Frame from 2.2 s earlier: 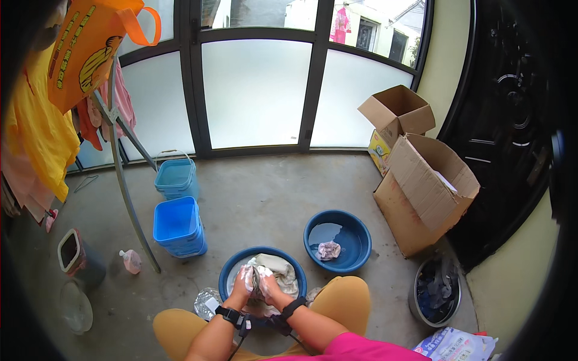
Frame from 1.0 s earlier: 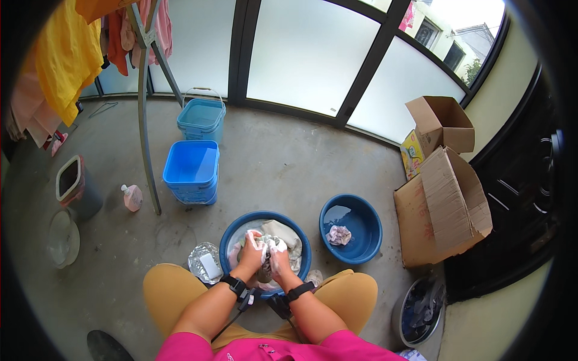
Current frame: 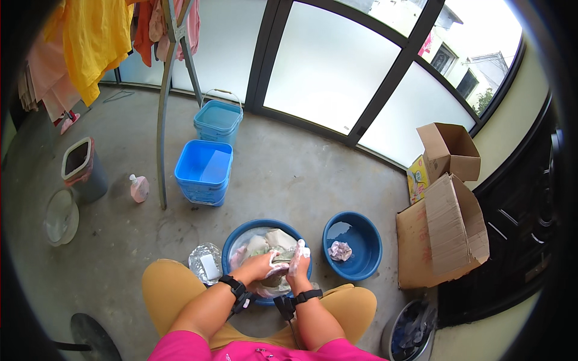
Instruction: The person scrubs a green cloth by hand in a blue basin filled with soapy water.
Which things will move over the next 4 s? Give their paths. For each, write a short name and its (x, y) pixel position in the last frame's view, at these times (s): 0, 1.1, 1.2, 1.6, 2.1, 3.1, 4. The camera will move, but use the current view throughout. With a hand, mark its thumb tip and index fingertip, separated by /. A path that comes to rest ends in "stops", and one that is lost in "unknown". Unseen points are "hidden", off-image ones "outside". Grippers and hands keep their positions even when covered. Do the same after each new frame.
green cloth: (278, 269) (263, 256) (271, 266) (266, 258) (277, 254) (278, 264) (262, 255)
left hand: (284, 265)/(279, 255) (288, 256)/(283, 260) (279, 247)/(273, 253) (267, 226)/(266, 228) (261, 247)/(268, 240) (286, 251)/(286, 250) (288, 254)/(285, 248)
right hand: (302, 240)/(295, 242) (285, 243)/(277, 240) (281, 244)/(274, 242) (272, 246)/(273, 239) (306, 236)/(298, 236) (289, 242)/(286, 239) (288, 244)/(280, 243)

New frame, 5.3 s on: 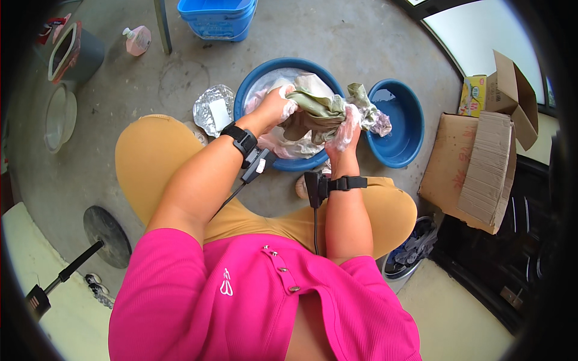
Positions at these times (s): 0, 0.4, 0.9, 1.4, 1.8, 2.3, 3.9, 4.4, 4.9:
green cloth: (316, 110) (313, 111) (285, 116) (287, 111) (309, 113) (323, 113) (309, 109) (310, 109) (303, 115)
left hand: (302, 109)/(304, 102) (321, 119)/(318, 99) (322, 113)/(309, 104) (321, 110)/(315, 107) (316, 86)/(316, 91) (323, 110)/(336, 96) (303, 104)/(306, 86) (319, 122)/(311, 115) (305, 95)/(303, 94)
right hand: (350, 103)/(339, 98) (329, 101)/(309, 99) (327, 102)/(311, 98) (318, 106)/(311, 100) (322, 104)/(314, 98) (341, 99)/(325, 88) (322, 112)/(321, 98) (329, 104)/(317, 98) (319, 104)/(321, 96)

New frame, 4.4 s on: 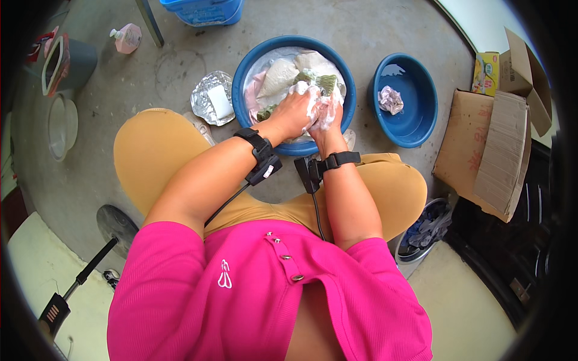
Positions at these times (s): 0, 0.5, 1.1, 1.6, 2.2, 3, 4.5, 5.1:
green cloth: (312, 90) (305, 97) (306, 102) (292, 104) (288, 112) (299, 107) (300, 101) (306, 104)
left hand: (322, 104)/(314, 96) (304, 76)/(302, 75) (282, 80)/(289, 65) (270, 125)/(281, 118) (269, 130)/(270, 129) (289, 95)/(304, 85) (280, 127)/(272, 112) (274, 84)/(268, 73)
right hand: (332, 84)/(319, 78) (322, 84)/(324, 75) (340, 83)/(342, 69) (300, 124)/(304, 106) (292, 128)/(294, 131) (314, 94)/(310, 95) (315, 102)/(319, 86) (347, 104)/(346, 82)

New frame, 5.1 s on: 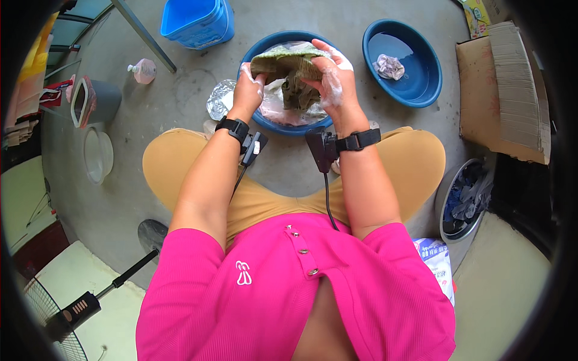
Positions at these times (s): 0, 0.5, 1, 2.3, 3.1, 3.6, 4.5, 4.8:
green cloth: (291, 77) (286, 71) (295, 77) (294, 98) (299, 86) (300, 88) (282, 95) (282, 99)
left hand: (264, 72)/(257, 65) (245, 39)/(243, 29) (278, 39)/(277, 39) (279, 106)/(281, 105) (298, 92)/(291, 74) (300, 86)/(291, 79) (277, 122)/(286, 113) (275, 124)/(277, 119)
right hand: (315, 59)/(311, 44) (334, 54)/(334, 41) (326, 64)/(321, 64) (296, 98)/(293, 105) (299, 80)/(286, 79) (303, 82)/(290, 82) (297, 110)/(303, 101) (296, 120)/(297, 113)

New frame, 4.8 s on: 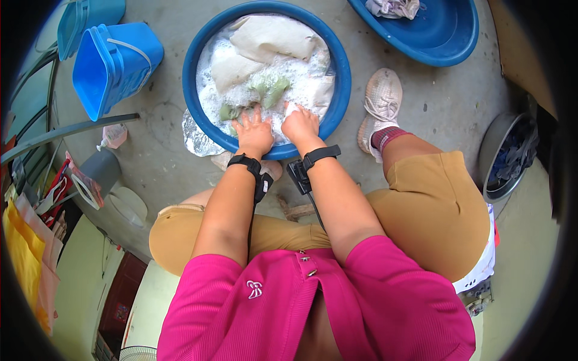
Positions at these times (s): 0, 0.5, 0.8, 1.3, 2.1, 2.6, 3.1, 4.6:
left hand: (266, 131)/(267, 119) (238, 107)/(243, 102) (214, 113)/(213, 105) (239, 112)/(227, 105) (271, 128)/(260, 110) (262, 128)/(256, 127) (250, 119)/(246, 87) (276, 129)/(280, 114)
right hand: (288, 118)/(286, 105) (263, 99)/(270, 98) (219, 101)/(229, 90) (236, 90)/(231, 98) (279, 112)/(282, 90) (276, 124)/(282, 109) (268, 83)/(260, 87) (276, 89)/(296, 84)

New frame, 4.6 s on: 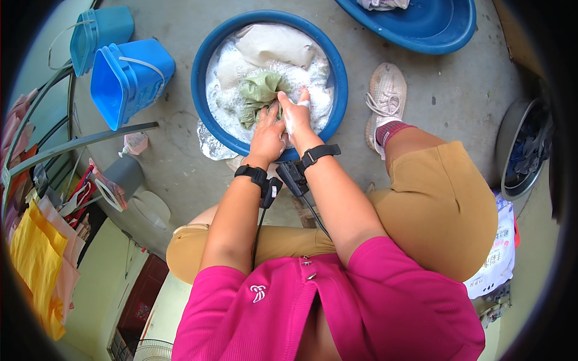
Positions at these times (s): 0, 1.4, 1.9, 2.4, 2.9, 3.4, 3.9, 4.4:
green cloth: (260, 96) (256, 117) (231, 116) (251, 108) (254, 112) (249, 103) (257, 112) (239, 120)
left hand: (283, 132)/(286, 118) (262, 112)/(262, 112) (199, 114)/(216, 112) (275, 134)/(275, 113) (239, 116)/(245, 108) (245, 112)/(244, 102) (273, 121)/(262, 109) (219, 105)/(229, 109)
right hand: (279, 94)/(300, 88) (260, 91)/(256, 105) (241, 92)/(248, 96) (278, 118)/(280, 104) (278, 117)/(286, 108) (258, 95)/(260, 88) (267, 90)/(253, 103) (242, 103)/(247, 108)

